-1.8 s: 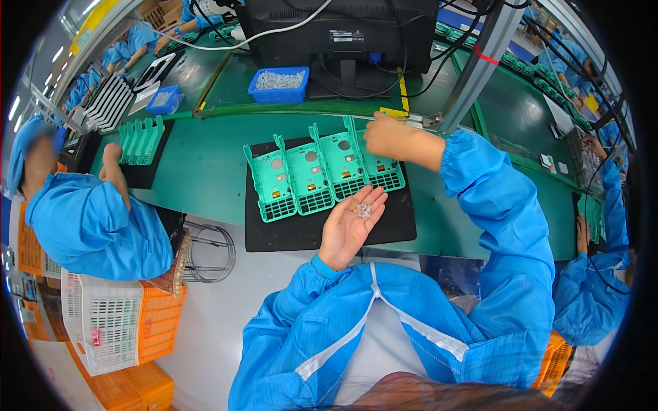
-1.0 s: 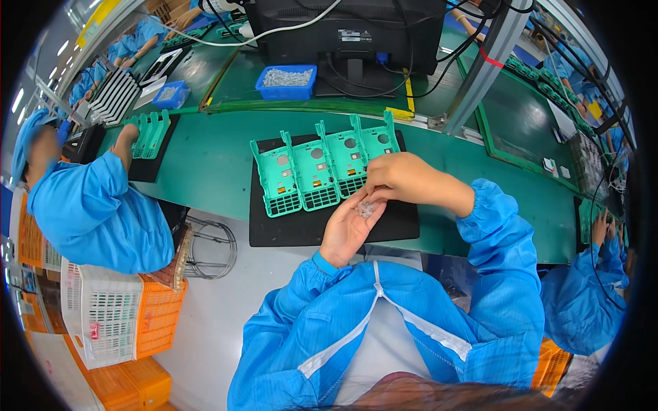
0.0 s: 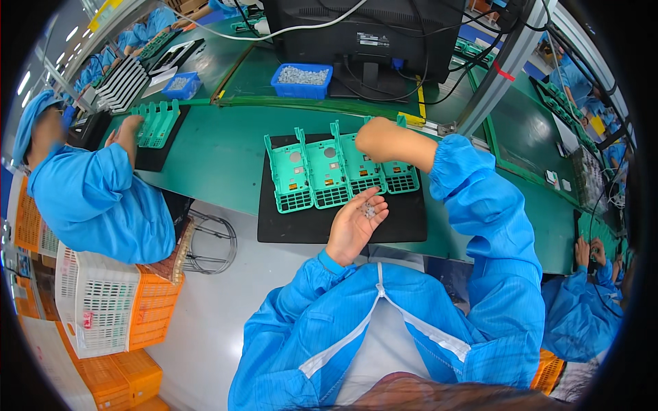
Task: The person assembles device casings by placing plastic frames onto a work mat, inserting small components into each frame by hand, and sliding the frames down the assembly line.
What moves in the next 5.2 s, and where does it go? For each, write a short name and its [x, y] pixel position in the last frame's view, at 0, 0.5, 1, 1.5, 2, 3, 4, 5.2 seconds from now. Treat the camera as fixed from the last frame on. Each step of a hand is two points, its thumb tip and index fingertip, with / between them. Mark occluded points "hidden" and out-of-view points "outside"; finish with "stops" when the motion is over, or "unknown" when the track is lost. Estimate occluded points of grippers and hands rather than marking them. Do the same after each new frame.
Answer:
handful of small gray components: [368, 211] [369, 210] [368, 212] [362, 212] [351, 214] [344, 215] [344, 219] [329, 223]
left hand: [361, 197]/[376, 189] [361, 197]/[376, 188] [349, 197]/[376, 187] [342, 197]/[367, 190] [343, 201]/[353, 198] [333, 200]/[350, 193] [323, 204]/[344, 195] [313, 206]/[331, 203]
right hand: [375, 156]/[375, 151] [375, 158]/[374, 154] [370, 175]/[368, 172] [366, 208]/[362, 201] [359, 199]/[358, 194] [342, 163]/[340, 162] [347, 211]/[341, 207] [307, 174]/[309, 167]

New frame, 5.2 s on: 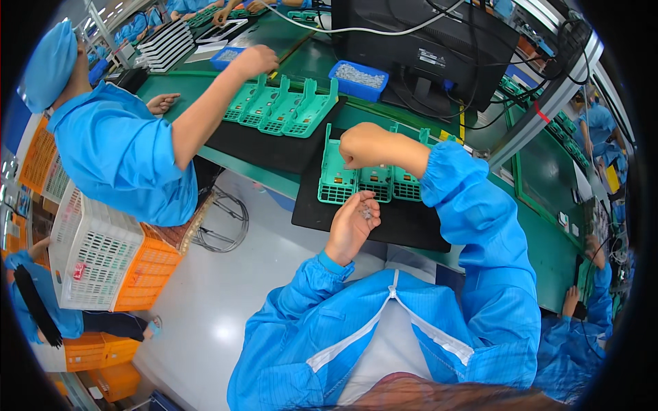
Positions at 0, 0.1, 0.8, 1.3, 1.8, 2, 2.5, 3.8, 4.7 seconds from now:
black mat with four green casing frames: [374, 186] [374, 186] [374, 186] [374, 186] [374, 186] [374, 186] [379, 186] [527, 251] [543, 259]
left hand: [355, 194]/[372, 195] [357, 195]/[373, 195] [354, 198]/[370, 198] [353, 198]/[368, 198] [352, 196]/[367, 196] [356, 197]/[372, 197] [282, 209]/[293, 217] [363, 211]/[353, 226] [293, 226]/[293, 240]
right hand: [352, 164]/[355, 159] [356, 168]/[358, 163] [358, 170]/[355, 162] [355, 169]/[353, 166] [356, 168]/[345, 165] [355, 170]/[350, 165] [459, 189]/[458, 170] [549, 298]/[552, 289] [356, 122]/[358, 98]

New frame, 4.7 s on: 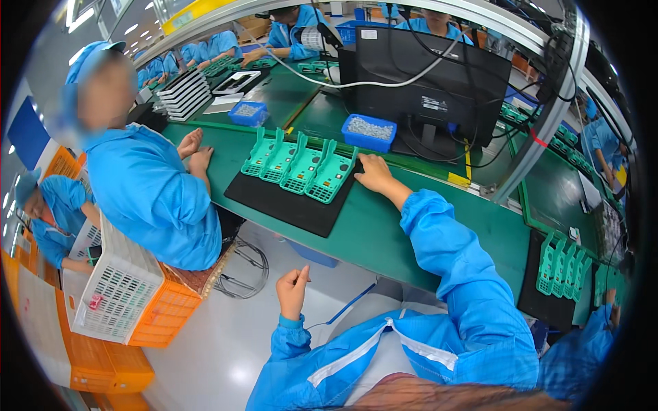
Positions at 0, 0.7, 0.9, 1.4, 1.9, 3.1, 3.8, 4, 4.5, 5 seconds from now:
black mat with four green casing frames: [294, 181] [327, 206] [378, 227] [392, 227] stops
handful of small gray components: hidden hidden hidden [413, 244] [429, 236] [430, 236] [432, 233] [432, 234] [430, 235] [421, 236]
left hand: [307, 268]/[307, 280] [323, 271]/[321, 282] [344, 273]/[343, 284] [402, 227]/[421, 226] [417, 219]/[435, 218] [429, 228]/[436, 223] [432, 232]/[436, 223] [430, 231]/[435, 224] [421, 220]/[438, 220] [412, 223]/[428, 219]
right hand: [359, 175]/[359, 154] [400, 189]/[390, 178] [449, 196]/[435, 186] [448, 215]/[442, 207] [432, 231]/[431, 225] [450, 204]/[455, 201] [451, 196]/[447, 194] [452, 198]/[448, 196] [450, 200]/[449, 197] [430, 234]/[428, 230]

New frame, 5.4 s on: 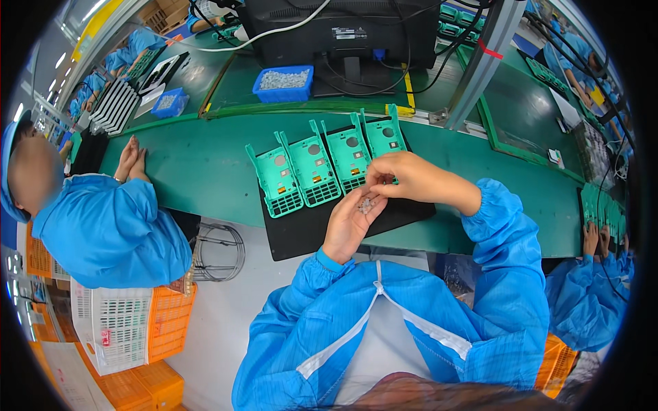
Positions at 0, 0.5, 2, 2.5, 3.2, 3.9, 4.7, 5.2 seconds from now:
handful of small gray components: [366, 206] [365, 210] [351, 211] [351, 211] [347, 215] [337, 224] [329, 222] [333, 219]
left hand: [355, 190]/[373, 183] [361, 196]/[372, 191] [341, 197]/[358, 191] [339, 197]/[361, 186] [327, 201]/[354, 188] [330, 207]/[340, 204] [318, 208]/[335, 199] [321, 205]/[339, 195]
right hand: [380, 191]/[376, 185] [374, 193]/[370, 187] [356, 161]/[356, 151] [356, 155]/[354, 152] [357, 210]/[347, 206] [345, 203]/[344, 196] [325, 167]/[324, 162] [324, 162]/[323, 159]

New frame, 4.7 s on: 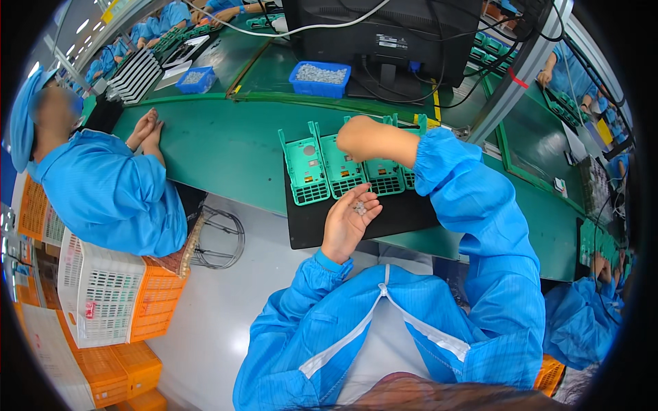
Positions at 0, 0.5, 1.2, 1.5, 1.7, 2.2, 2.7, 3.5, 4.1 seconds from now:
handful of small gray components: [359, 208] [363, 205] [371, 205] [366, 206] [366, 207] [354, 215] [341, 214] [332, 214] hidden
left hand: [350, 192]/[367, 186] [355, 190]/[372, 184] [354, 190]/[376, 177] [350, 192]/[374, 180] [349, 194]/[373, 183] [349, 199]/[358, 198] [329, 198]/[345, 197] [321, 198]/[335, 198] [327, 218]/[340, 225]
right hand: [358, 157]/[357, 152] [356, 153]/[356, 150] [371, 178]/[369, 175] [381, 196]/[370, 193] [375, 199]/[371, 194] [363, 195]/[364, 189] [326, 168]/[329, 163] [315, 167]/[311, 159] [359, 143]/[352, 132]

